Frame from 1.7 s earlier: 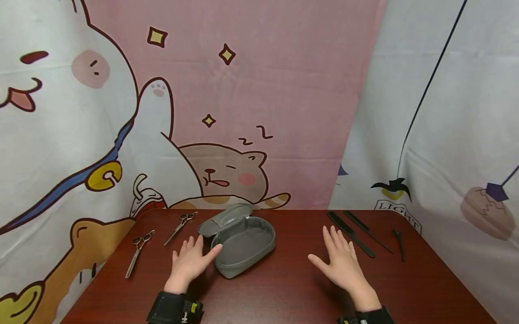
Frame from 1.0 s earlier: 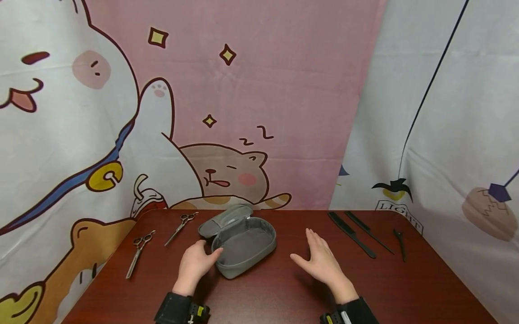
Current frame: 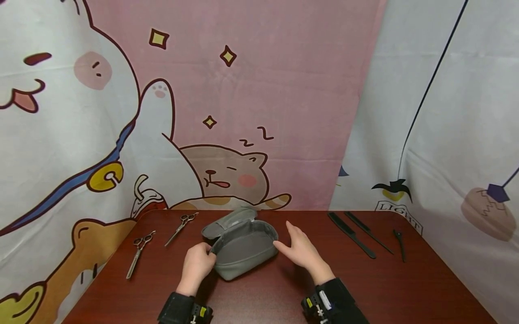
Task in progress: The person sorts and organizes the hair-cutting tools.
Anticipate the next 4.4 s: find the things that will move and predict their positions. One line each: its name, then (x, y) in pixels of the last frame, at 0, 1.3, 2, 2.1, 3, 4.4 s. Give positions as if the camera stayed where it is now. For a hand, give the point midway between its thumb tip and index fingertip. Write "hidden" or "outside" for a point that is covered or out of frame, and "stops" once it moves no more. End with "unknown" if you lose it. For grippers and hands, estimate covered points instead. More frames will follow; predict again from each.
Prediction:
grey zip case: (242, 244) (259, 247) (278, 252) stops
left hand: (211, 258) (229, 250) (249, 251) (249, 252) (249, 252) (202, 235)
right hand: (284, 233) (296, 246) (314, 254) (314, 256) (313, 257) (304, 245)

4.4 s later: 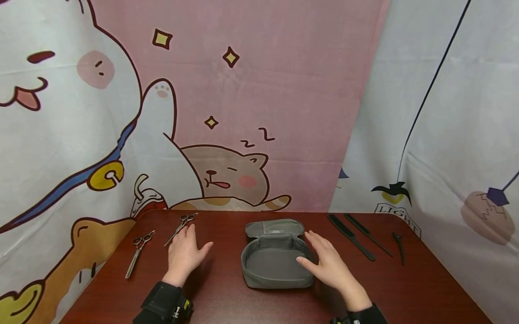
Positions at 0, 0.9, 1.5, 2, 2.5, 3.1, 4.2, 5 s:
silver hair scissors: (181, 226) (181, 226) (181, 226) (182, 225) (183, 225) (184, 226) (197, 224) (230, 224)
left hand: (202, 236) (181, 236) (177, 237) (177, 238) (175, 238) (175, 243) (195, 238) (230, 240)
right hand: (304, 247) (289, 254) (282, 258) (274, 259) (269, 257) (259, 252) (249, 246) (256, 233)

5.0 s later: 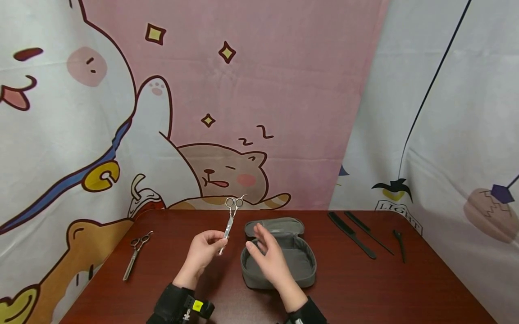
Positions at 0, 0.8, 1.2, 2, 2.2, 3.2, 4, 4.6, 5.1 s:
silver hair scissors: (229, 225) (254, 235) (259, 237) (264, 241) (268, 240) (262, 238) (257, 247) (258, 250) (258, 251)
left hand: (228, 240) (252, 253) (257, 255) (263, 257) (263, 253) (247, 234) (253, 242) (252, 248) (252, 248)
right hand: (255, 234) (265, 230) (264, 234) (269, 236) (273, 235) (268, 243) (262, 253) stops

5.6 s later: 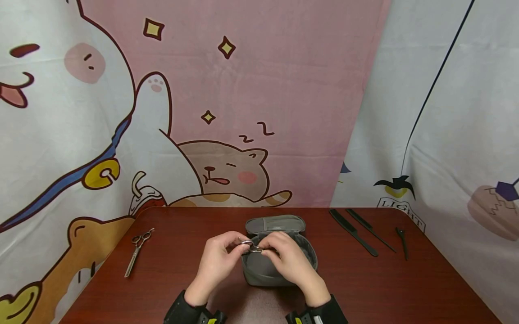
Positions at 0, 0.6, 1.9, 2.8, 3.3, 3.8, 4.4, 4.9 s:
silver hair scissors: (259, 248) (261, 245) (240, 232) (241, 230) (241, 230) (241, 229) (240, 227) (237, 226)
left hand: (252, 246) (245, 241) (222, 230) (222, 229) (222, 230) (223, 230) (222, 226) (219, 225)
right hand: (262, 253) (270, 240) (309, 226) (311, 224) (317, 223) (320, 219) (316, 220) (312, 222)

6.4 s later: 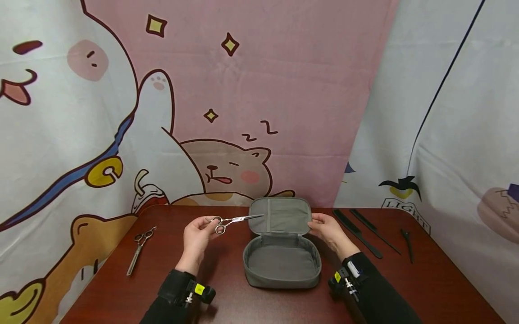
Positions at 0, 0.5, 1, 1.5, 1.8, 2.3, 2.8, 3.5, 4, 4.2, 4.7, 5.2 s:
silver hair scissors: (238, 219) (237, 216) (238, 214) (239, 214) (239, 214) (241, 213) (241, 216) (246, 215) (250, 213) (252, 213) stops
left hand: (220, 221) (219, 219) (220, 217) (222, 217) (223, 217) (224, 216) (224, 217) (229, 216) (234, 214) (236, 213) stops

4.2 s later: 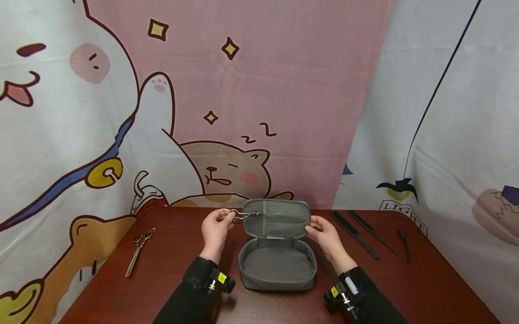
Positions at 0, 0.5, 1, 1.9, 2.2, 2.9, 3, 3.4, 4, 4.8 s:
silver hair scissors: (251, 214) (253, 213) (254, 213) (258, 213) (259, 213) stops
left hand: (235, 214) (238, 213) (238, 213) (242, 212) (245, 212) (253, 212) (254, 212) (257, 212) (256, 214) (255, 231)

